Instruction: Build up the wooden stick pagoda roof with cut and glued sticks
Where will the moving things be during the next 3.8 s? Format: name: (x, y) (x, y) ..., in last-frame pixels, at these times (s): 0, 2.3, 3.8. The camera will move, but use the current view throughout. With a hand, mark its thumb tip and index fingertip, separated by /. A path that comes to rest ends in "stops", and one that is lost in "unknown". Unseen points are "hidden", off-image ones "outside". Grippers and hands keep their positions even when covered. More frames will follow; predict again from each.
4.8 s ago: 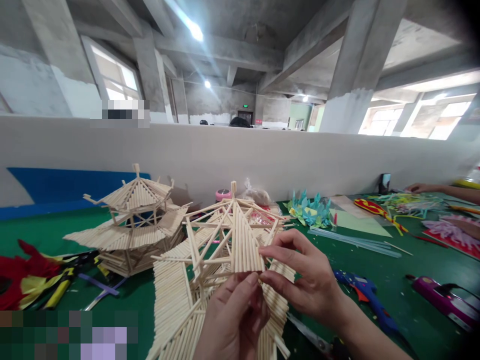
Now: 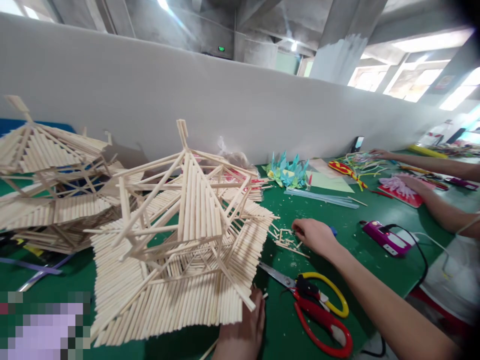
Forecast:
left hand: (252, 304)/(259, 295) (234, 314)/(228, 353) (218, 260)/(219, 249)
right hand: (295, 235)/(293, 228) (279, 269)/(298, 291) (233, 246)/(232, 259)

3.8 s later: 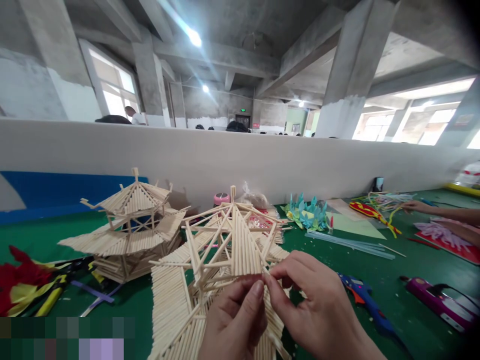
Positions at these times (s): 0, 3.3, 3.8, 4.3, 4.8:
short wooden stick piece: (265, 272) (259, 262) stops
right hand: (274, 280)/(273, 290) (267, 277)/(259, 254) stops

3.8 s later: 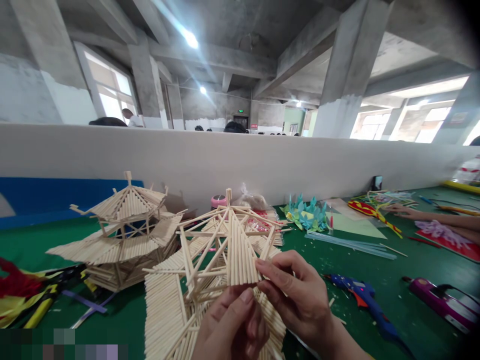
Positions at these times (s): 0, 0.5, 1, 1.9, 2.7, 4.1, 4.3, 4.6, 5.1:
blue hot glue gun: (361, 292) (361, 292) (361, 292) (361, 292) (366, 294) hidden (369, 261) (368, 264) (373, 272)
left hand: (256, 292)/(259, 296) (266, 286)/(259, 294) (270, 279)/(258, 293) (274, 282)/(263, 295) (270, 281)/(259, 297) (265, 280)/(255, 311) (266, 280)/(255, 312) (270, 281)/(256, 313) (269, 281)/(258, 316)
right hand: (267, 287)/(256, 263) (269, 290)/(258, 263) (274, 289)/(258, 263) (373, 282)/(371, 274) (370, 305)/(373, 302) unknown

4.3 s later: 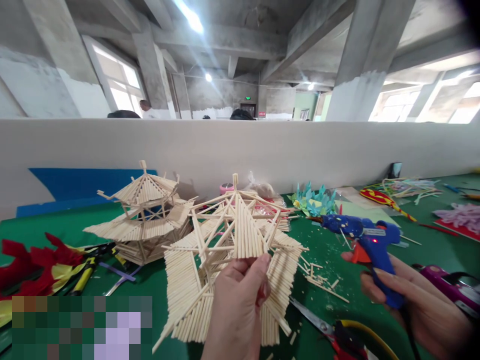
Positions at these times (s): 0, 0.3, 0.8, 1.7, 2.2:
blue hot glue gun: (371, 239) (372, 241) (377, 247) (368, 248) (362, 248)
left hand: (269, 254)/(259, 280) (273, 255)/(260, 281) (273, 255)/(262, 283) (274, 263)/(272, 269) (271, 267)/(267, 276)
right hand: (375, 267)/(362, 265) (375, 277)/(360, 277) (376, 282)/(358, 282) unknown

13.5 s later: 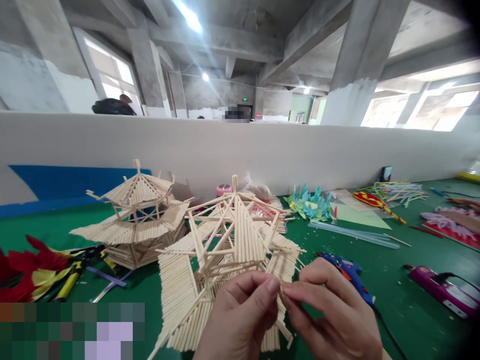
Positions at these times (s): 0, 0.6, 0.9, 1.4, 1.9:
short wooden stick piece: (279, 284) (268, 261) (266, 259) (264, 257) (266, 254)
left hand: (277, 281)/(275, 295) (267, 267)/(265, 267) (264, 266)/(261, 269) (261, 263)/(261, 270) (266, 264)/(260, 266)
right hand: (290, 295)/(283, 291) (278, 273)/(273, 270) (274, 273)/(268, 265) (275, 270)/(266, 262) (274, 263)/(271, 255)

